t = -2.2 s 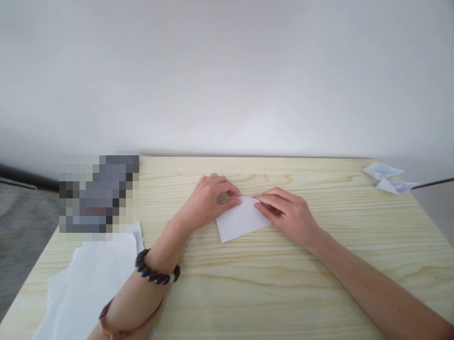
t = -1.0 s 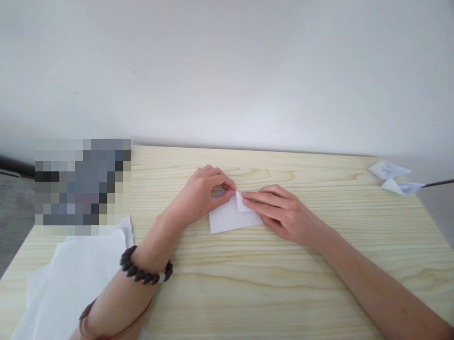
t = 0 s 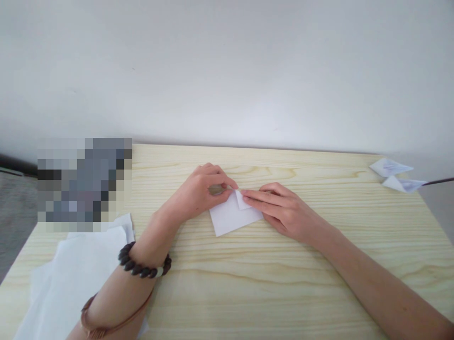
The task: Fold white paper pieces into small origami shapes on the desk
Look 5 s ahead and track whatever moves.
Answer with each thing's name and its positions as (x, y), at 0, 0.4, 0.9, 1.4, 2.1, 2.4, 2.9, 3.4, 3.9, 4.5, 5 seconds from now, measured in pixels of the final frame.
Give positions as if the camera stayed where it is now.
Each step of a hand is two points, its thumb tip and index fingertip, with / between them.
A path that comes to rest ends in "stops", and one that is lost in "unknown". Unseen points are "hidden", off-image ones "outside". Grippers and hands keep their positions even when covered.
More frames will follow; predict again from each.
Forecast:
white origami paper: (236, 212) (236, 212) (236, 211) (236, 212) (238, 214) (238, 213) (237, 212) (237, 216) (240, 219) (243, 219) (251, 220)
left hand: (229, 190)/(236, 192) (230, 190)/(233, 192) (230, 190)/(234, 192) (230, 191)/(233, 195) (237, 192)/(231, 193) (237, 192)/(235, 191) (237, 192)/(233, 192) (240, 198)/(234, 194) (248, 199)/(245, 202) (247, 198)/(238, 209) (245, 198)/(240, 207)
right hand: (261, 211)/(240, 200) (261, 211)/(241, 200) (261, 210)/(240, 200) (261, 210)/(240, 200) (269, 209)/(258, 211) (264, 208)/(252, 205) (264, 206)/(257, 207) (255, 206)/(253, 197) (260, 207)/(257, 207) (265, 203)/(269, 213) (269, 189)/(268, 191)

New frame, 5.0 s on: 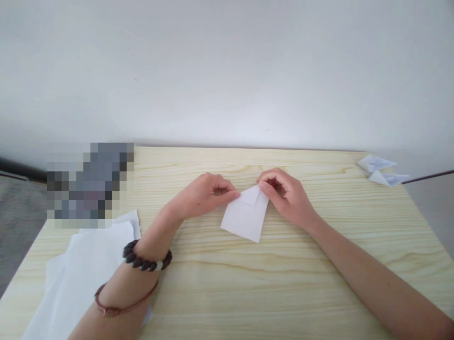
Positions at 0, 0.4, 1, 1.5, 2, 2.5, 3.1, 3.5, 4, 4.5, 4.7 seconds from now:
white origami paper: (245, 214) (244, 215) (244, 195) (244, 181) (244, 177) (248, 180) (251, 177) (246, 173) stops
left hand: (239, 194)/(235, 203) (240, 196)/(236, 204) (233, 183)/(236, 178) (228, 186)/(237, 181) (234, 193)/(242, 189) (235, 193)/(245, 189) (244, 197)/(245, 191) (235, 184)/(239, 186) (237, 187)/(240, 185) (241, 186)/(237, 187) (240, 187)/(240, 185)
right hand: (261, 185)/(261, 188) (258, 193)/(254, 192) (258, 194)/(256, 173) (258, 194)/(250, 190) (254, 193)/(252, 194) (254, 198)/(255, 200) (262, 182)/(261, 186) (260, 188)/(257, 188) (257, 185)/(257, 188) (259, 185)/(262, 189) (259, 185)/(262, 189)

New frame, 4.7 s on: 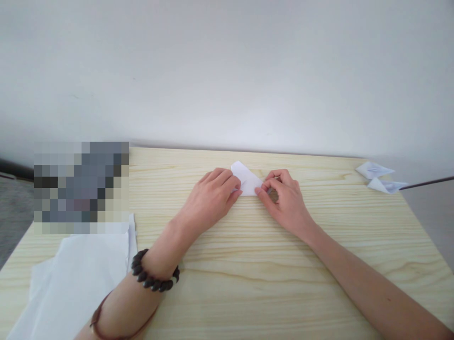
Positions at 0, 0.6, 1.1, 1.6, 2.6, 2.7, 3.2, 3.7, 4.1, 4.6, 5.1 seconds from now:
left hand: (239, 192)/(240, 189) (238, 192)/(244, 191) (242, 195)/(246, 192) (243, 193)/(245, 190) (221, 177)/(221, 154) (219, 177)/(218, 154) (232, 181)/(232, 169) (244, 196)/(245, 194) (246, 194)/(245, 193) (239, 198)/(250, 199) (240, 201)/(250, 201)
right hand: (259, 190)/(262, 194) (258, 190)/(263, 193) (258, 190)/(263, 192) (259, 190)/(262, 192) (256, 201)/(253, 203) (256, 201)/(253, 203) (256, 198)/(254, 198) (261, 188)/(263, 192) (259, 189)/(264, 192) (258, 188)/(262, 188) (262, 187)/(262, 186)

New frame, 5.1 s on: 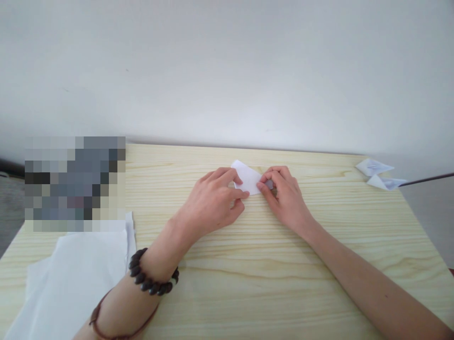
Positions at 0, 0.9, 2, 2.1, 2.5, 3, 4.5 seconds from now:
white origami paper: (248, 178) (249, 179) (251, 180) (252, 180) (250, 183) (253, 186) (246, 194)
left hand: (238, 199)/(249, 199) (239, 199)/(249, 198) (240, 201)/(250, 199) (240, 201)/(250, 199) (242, 201)/(253, 201) (248, 201)/(247, 190) (241, 197)/(243, 178)
right hand: (261, 184)/(260, 184) (263, 189)/(260, 178) (278, 189)/(264, 179) (279, 188)/(265, 178) (258, 192)/(257, 178) (258, 194)/(254, 176) (250, 195)/(250, 178)

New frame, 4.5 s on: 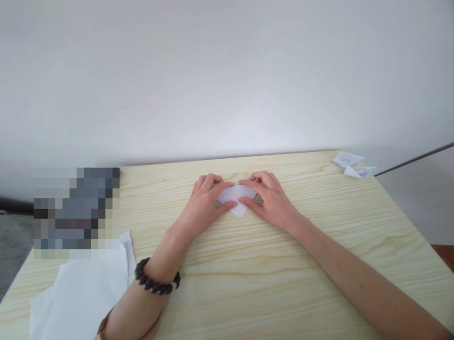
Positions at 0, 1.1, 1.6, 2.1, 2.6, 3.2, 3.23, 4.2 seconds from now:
white origami paper: (238, 198) (239, 200) (240, 200) (237, 199) (237, 197) (237, 198) (237, 199) (241, 207)
left hand: (234, 202)/(233, 185) (232, 196)/(233, 196) (229, 204)/(233, 200) (221, 219)/(230, 206) (223, 214)/(234, 198) (218, 211)/(229, 201) (217, 211)/(228, 201) (232, 212)/(233, 204)
right hand: (241, 199)/(239, 184) (242, 194)/(241, 193) (250, 202)/(241, 199) (262, 211)/(249, 202) (248, 207)/(239, 195) (260, 202)/(251, 201) (261, 201)/(252, 201) (248, 211)/(251, 204)

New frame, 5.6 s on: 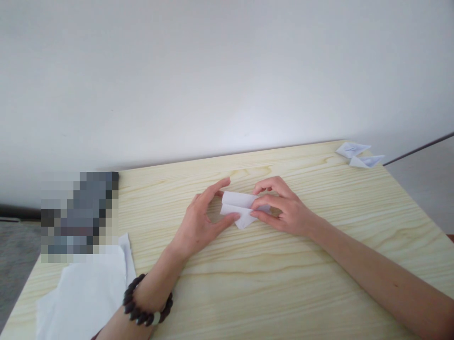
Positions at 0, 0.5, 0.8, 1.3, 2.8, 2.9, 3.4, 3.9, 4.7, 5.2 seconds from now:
white origami paper: (242, 207) (244, 208) (243, 211) (243, 208) (237, 192) stops
left hand: (236, 215)/(230, 184) (240, 213)/(238, 214) (245, 215)/(245, 215) (234, 201)/(236, 217) (225, 205)/(231, 201) (226, 204)/(230, 200) (228, 204)/(234, 202) (225, 200)/(229, 196) (225, 199)/(228, 197) (224, 199)/(225, 200)
right hand: (254, 215)/(253, 211) (255, 213)/(257, 199) (254, 217)/(255, 218) (254, 211)/(273, 218) (257, 200)/(254, 204) (258, 198)/(255, 202) (257, 197)/(257, 201) (258, 195)/(258, 198) (256, 193)/(257, 193) (257, 193)/(251, 190)

